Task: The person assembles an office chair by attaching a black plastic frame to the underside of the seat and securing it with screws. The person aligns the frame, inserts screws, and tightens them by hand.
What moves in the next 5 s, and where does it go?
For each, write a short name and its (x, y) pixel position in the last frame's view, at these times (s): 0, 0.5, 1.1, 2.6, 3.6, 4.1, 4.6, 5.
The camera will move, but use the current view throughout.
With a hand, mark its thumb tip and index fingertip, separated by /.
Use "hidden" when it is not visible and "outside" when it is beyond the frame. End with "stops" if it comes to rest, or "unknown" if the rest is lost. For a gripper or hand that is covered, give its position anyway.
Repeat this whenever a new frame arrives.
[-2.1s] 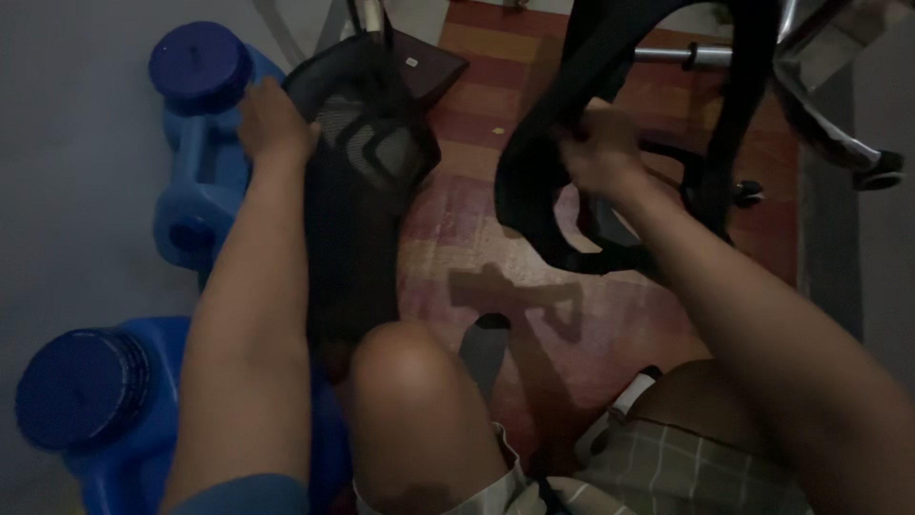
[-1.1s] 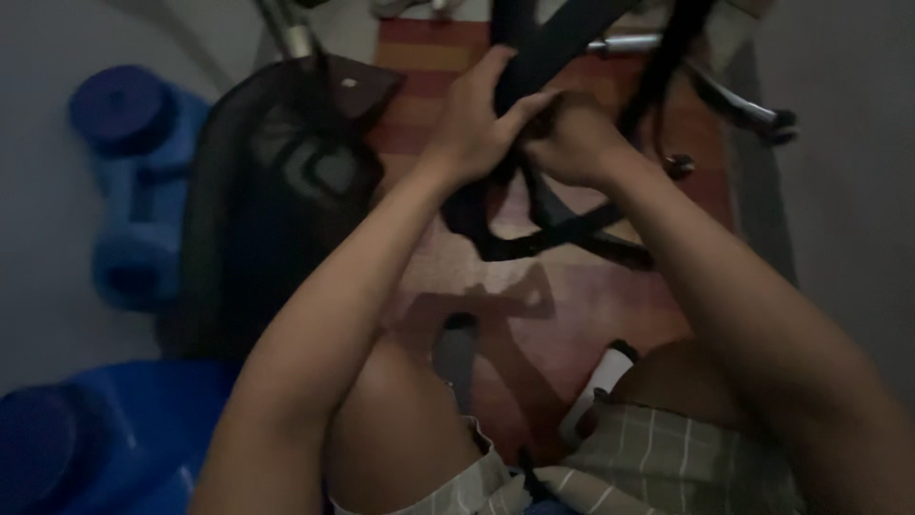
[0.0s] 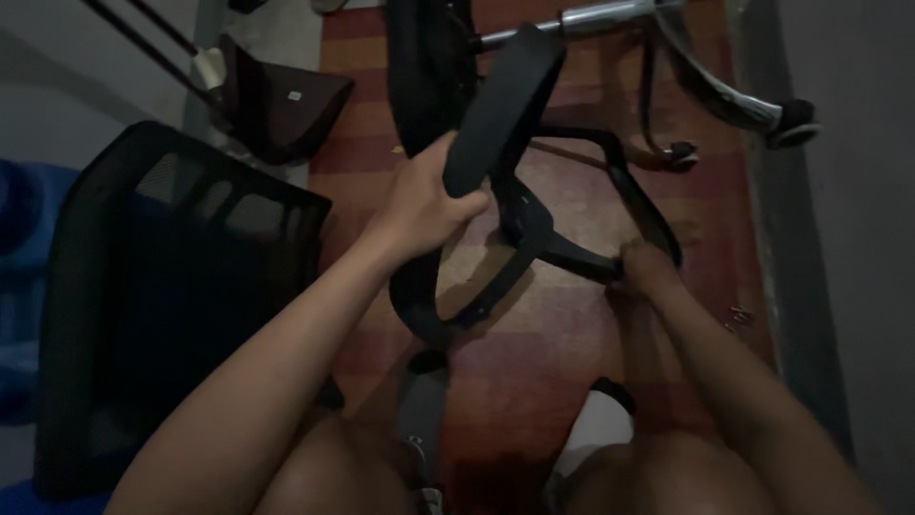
black plastic armrest frame: (479, 186) (456, 209) (318, 230) outside outside (166, 286) (524, 302) (731, 312)
black plastic armrest frame: (589, 207) (591, 220) (654, 344) (367, 253) (261, 272) (267, 280) (290, 316) hidden
left hand: (488, 194)/(481, 166) (464, 202)/(463, 137) (285, 204)/(268, 141) outside outside unknown
right hand: (612, 290)/(628, 264) (607, 291)/(626, 246) (678, 320)/(703, 309) (338, 163)/(339, 179) (166, 182)/(168, 194) (204, 186)/(213, 199) (494, 76)/(486, 87) (882, 285)/outside

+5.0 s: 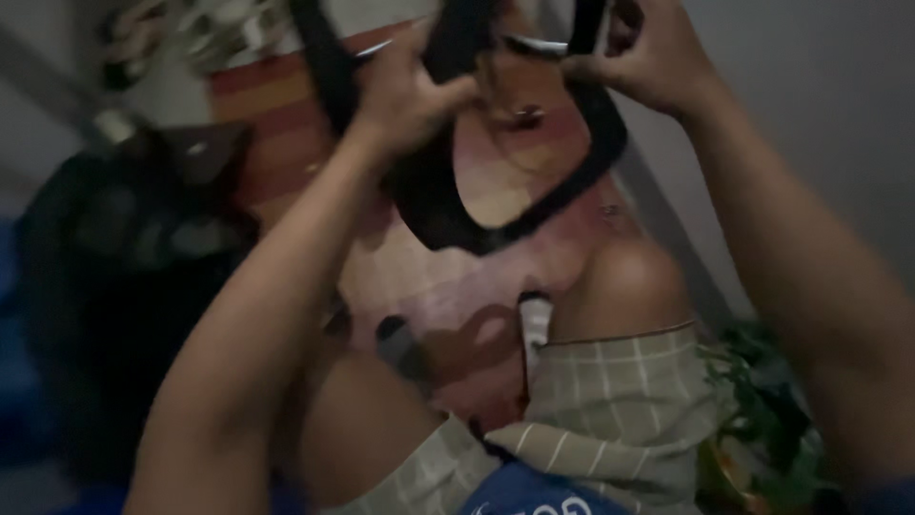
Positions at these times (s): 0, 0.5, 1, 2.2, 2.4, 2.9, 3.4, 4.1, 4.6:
black plastic armrest frame: (500, 122) (861, 136) (878, 140) (879, 132) (883, 130) (863, 150) (882, 165) (555, 125) (555, 125)
black chair seat with chrome wheeled base: (379, 54) (379, 54) (379, 54) (379, 54) (379, 54) (379, 54) (379, 54) (379, 54) (357, 44)
left hand: (476, 85)/(457, 31) (710, 145)/(725, 117) (729, 127)/(747, 100) (760, 101)/(782, 83) (765, 111)/(785, 76) (763, 124)/(788, 102) (795, 152)/(799, 130) (524, 82)/(533, 66) (296, 52)/outside
right hand: (572, 64)/(592, 17) (817, 151)/(835, 162) (810, 174)/(837, 179) (793, 195)/(829, 189) (791, 195)/(843, 182) (797, 195)/(849, 184) (838, 201)/(903, 197) (631, 115)/(613, 123) (452, 9)/(452, 31)

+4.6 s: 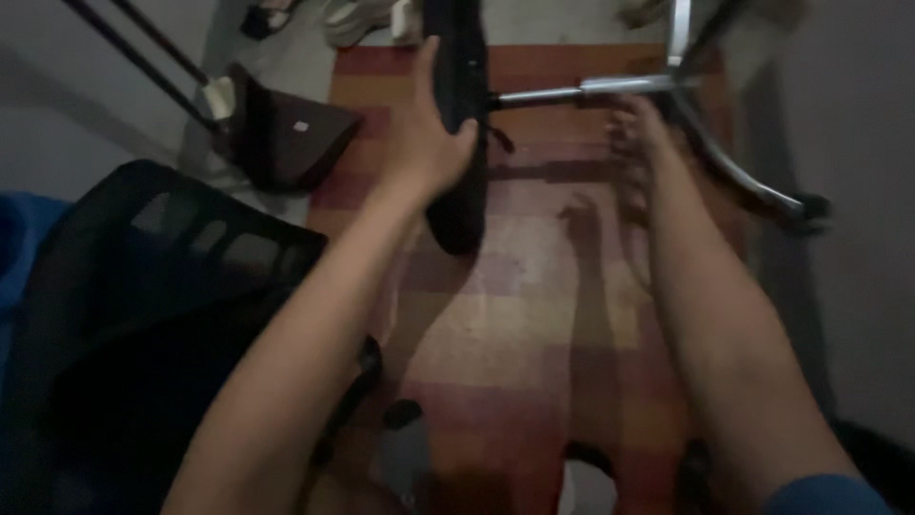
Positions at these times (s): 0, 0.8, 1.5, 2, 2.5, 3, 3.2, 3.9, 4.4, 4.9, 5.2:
black chair seat with chrome wheeled base: (515, 100) (503, 107) (516, 168) (528, 185) (520, 185) (526, 182) (536, 180) (551, 169) stops
left hand: (470, 119)/(426, 36) (429, 143)/(396, 61) (415, 253)/(376, 202) (442, 284)/(410, 239) (413, 257)/(381, 207) (420, 228)/(388, 207) (435, 220)/(395, 202) (440, 200)/(405, 174) (444, 199)/(416, 174) (449, 198)/(412, 175) (450, 193)/(406, 173)
right hand: (627, 101)/(616, 120) (620, 73)/(616, 93) (602, 88)/(614, 92) (585, 96)/(600, 93) (592, 109)/(605, 117) (618, 107)/(622, 116) (625, 105)/(635, 111) (646, 112)/(658, 119) (652, 123)/(667, 130) stops

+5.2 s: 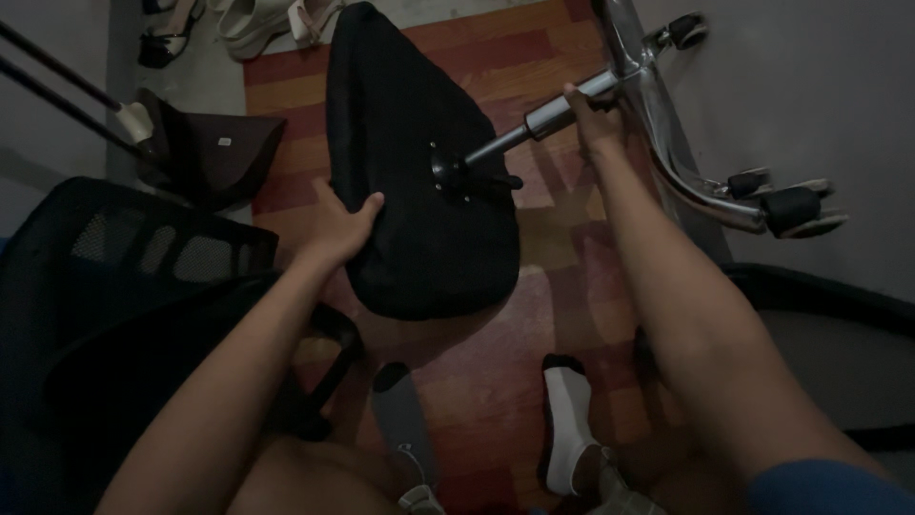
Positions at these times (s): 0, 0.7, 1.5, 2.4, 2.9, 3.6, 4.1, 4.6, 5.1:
black plastic armrest frame: (801, 343) (801, 343) (776, 311) (756, 325) (774, 239) (397, 53) (340, 39) (350, 20) (331, 38)
left hand: (377, 196)/(329, 180) (600, 212)/(593, 195) (735, 339)/(762, 312) (735, 376)/(784, 307) (635, 293)/(656, 220) (152, 92)/(139, 62) (139, 128)/(211, 115) (177, 140)/(187, 126) outside/(13, 130)
right hand: (568, 90)/(581, 90) (600, 282)/(602, 254) outside outside outside (491, 203)/(513, 204) (421, 118)/(412, 128) (454, 71)/(454, 96) (492, 57)/(482, 96)

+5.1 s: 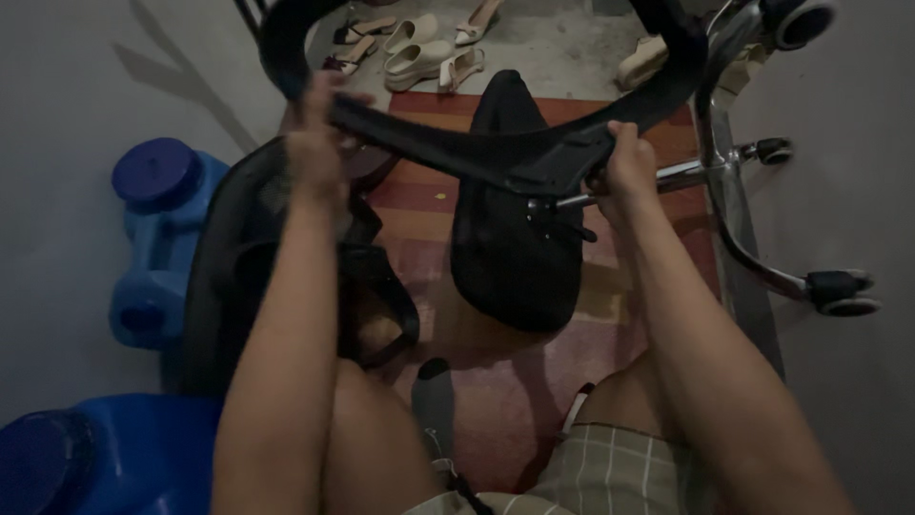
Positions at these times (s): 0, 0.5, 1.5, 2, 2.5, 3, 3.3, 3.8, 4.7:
black plastic armrest frame: (493, 93) (461, 189) (465, 226) (436, 230) (434, 238) (357, 216) (392, 230) (494, 274) (504, 279)
left hand: (315, 80)/(340, 81) (397, 146)/(378, 124) (403, 185)/(393, 178) (425, 166)/(414, 181) (328, 136)/(343, 178) (388, 189)/(389, 184) (406, 203)/(408, 205) (419, 186)/(402, 192) (479, 178)/(454, 202)
right hand: (620, 122)/(606, 145) (582, 131)/(572, 153) (557, 148)/(553, 155) (555, 130)/(569, 112) (509, 196)/(509, 187) (446, 235)/(434, 243) (457, 215)/(442, 228) (585, 241)/(551, 270) (590, 276)/(573, 305)

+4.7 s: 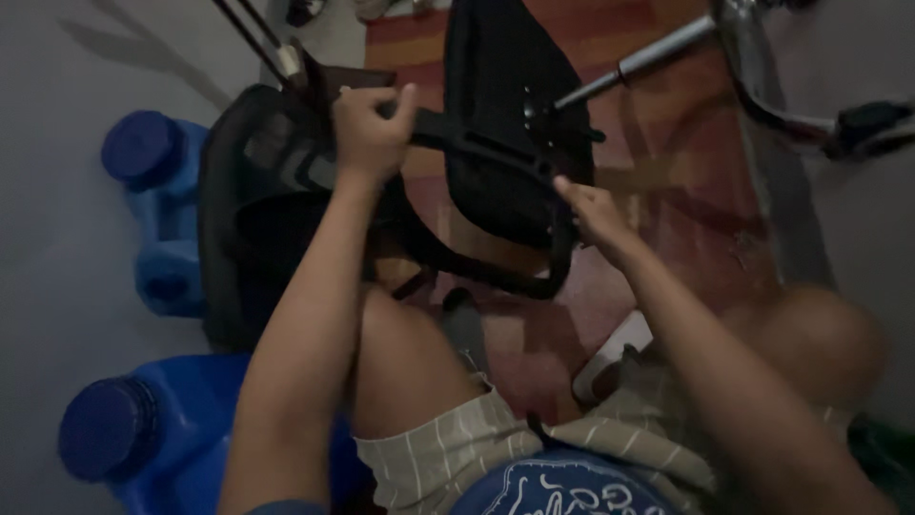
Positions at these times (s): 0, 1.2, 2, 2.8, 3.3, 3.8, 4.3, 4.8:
black plastic armrest frame: (472, 193) (489, 183) (488, 199) (485, 204) (474, 201) (475, 196) stops
left hand: (414, 84)/(396, 118) (501, 116)/(472, 94) (475, 156)/(437, 171) (470, 127)/(428, 157) (461, 126)/(438, 151) (446, 118)/(420, 150) (449, 132)/(423, 172) (450, 127)/(420, 123)
right hand: (566, 172)/(555, 208) (531, 191)/(556, 192) (532, 196)/(558, 201) (534, 201)/(562, 201) (522, 196)/(549, 196) (504, 180)/(520, 153) (493, 164)/(499, 147) (492, 162)/(498, 145)

